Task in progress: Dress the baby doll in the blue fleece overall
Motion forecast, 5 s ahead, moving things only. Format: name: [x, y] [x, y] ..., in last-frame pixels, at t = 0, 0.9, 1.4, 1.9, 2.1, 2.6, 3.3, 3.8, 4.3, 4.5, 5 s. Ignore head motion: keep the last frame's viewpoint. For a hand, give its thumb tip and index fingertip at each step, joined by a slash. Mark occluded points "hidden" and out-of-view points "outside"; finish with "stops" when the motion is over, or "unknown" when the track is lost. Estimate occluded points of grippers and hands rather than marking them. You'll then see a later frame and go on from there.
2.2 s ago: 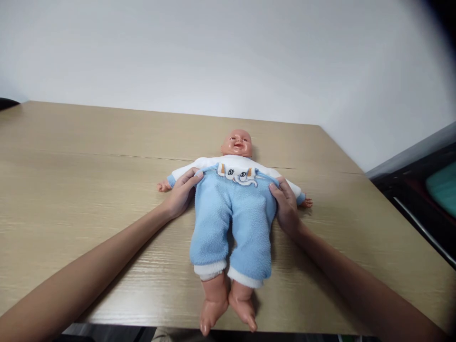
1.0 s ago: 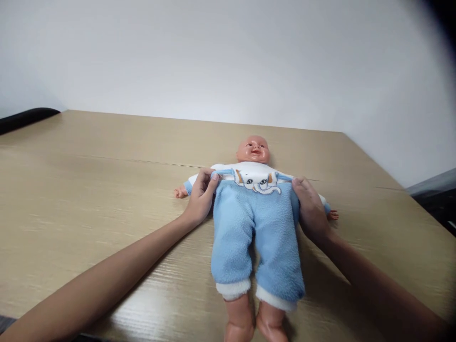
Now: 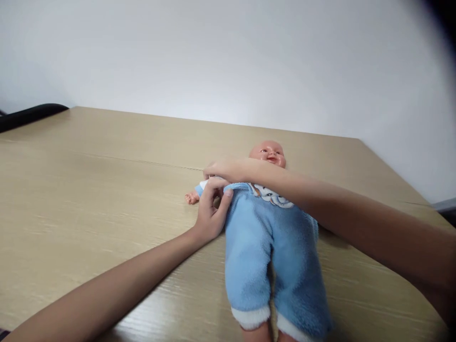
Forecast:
baby doll in white top: [270, 220] [267, 215] [265, 214] [264, 214] [262, 214] [263, 213] stops
blue fleece overall: [271, 237] [267, 238] [266, 236] [266, 237] [265, 238] [265, 234] [263, 228] stops
left hand: [229, 190]/[230, 190] [219, 179]/[217, 181] [222, 172]/[218, 178] [231, 173]/[225, 175] [233, 177]/[226, 176] [248, 170]/[243, 171] [248, 170]/[248, 172] [241, 169]/[237, 168] [234, 204]/[231, 199] [228, 204]/[230, 197] [229, 184]/[232, 188]

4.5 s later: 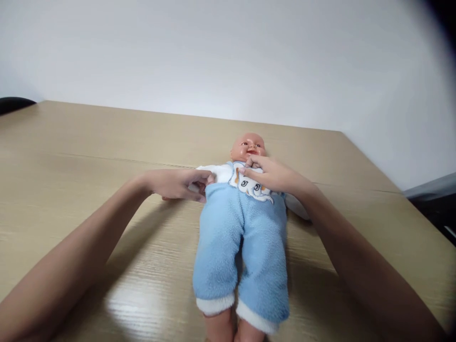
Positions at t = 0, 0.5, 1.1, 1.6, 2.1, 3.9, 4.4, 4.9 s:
baby doll in white top: [244, 204] [244, 205] [242, 210] [245, 215] [246, 215] [241, 209] stops
blue fleece overall: [243, 222] [242, 223] [239, 227] [241, 232] [241, 233] [237, 228] stops
left hand: [206, 201]/[209, 194] [209, 180]/[213, 184] [273, 186]/[278, 181] [280, 191]/[281, 184] [281, 189]/[282, 181] [275, 175]/[273, 170] [267, 173]/[269, 165] [268, 175]/[271, 170]
right hand: [237, 169]/[246, 174] [246, 172]/[249, 169] [312, 225]/[314, 210] [302, 183]/[307, 173] [288, 191]/[277, 182] [288, 175]/[282, 184] unknown

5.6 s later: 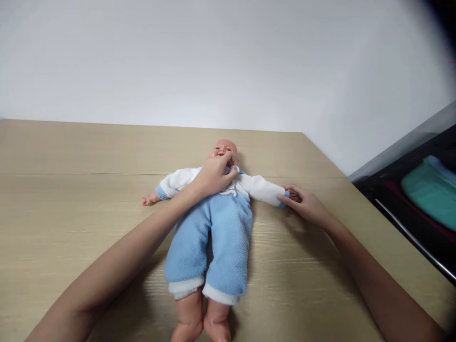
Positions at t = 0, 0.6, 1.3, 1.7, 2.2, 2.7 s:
left hand: [235, 168]/[237, 168] [247, 176]/[247, 176] [255, 198]/[245, 197] [256, 199]/[254, 193] [255, 195]/[260, 185] [257, 197]/[262, 180]
right hand: [278, 196]/[279, 193] [252, 210]/[251, 199] [244, 208]/[240, 197] [249, 207]/[249, 199] [256, 199]/[258, 195] [269, 198]/[279, 173]

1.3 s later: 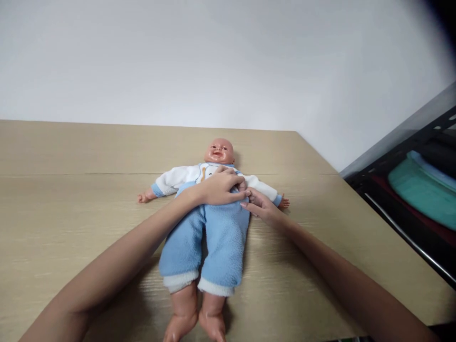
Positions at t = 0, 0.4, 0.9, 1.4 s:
left hand: [250, 194]/[240, 194] [251, 195]/[249, 190] [250, 190]/[254, 181] [252, 193]/[256, 176]
right hand: [240, 204]/[236, 194] [244, 203]/[244, 196] [251, 196]/[253, 192] [264, 194]/[273, 170]

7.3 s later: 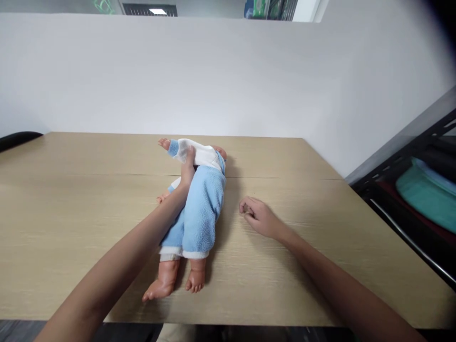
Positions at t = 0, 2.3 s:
baby doll in white top: [202, 198] [227, 207]
blue fleece overall: [202, 209] [226, 215]
left hand: [193, 144]/[200, 148] [202, 178]/[205, 181]
right hand: [250, 215]/[244, 214] [254, 192]/[253, 180]

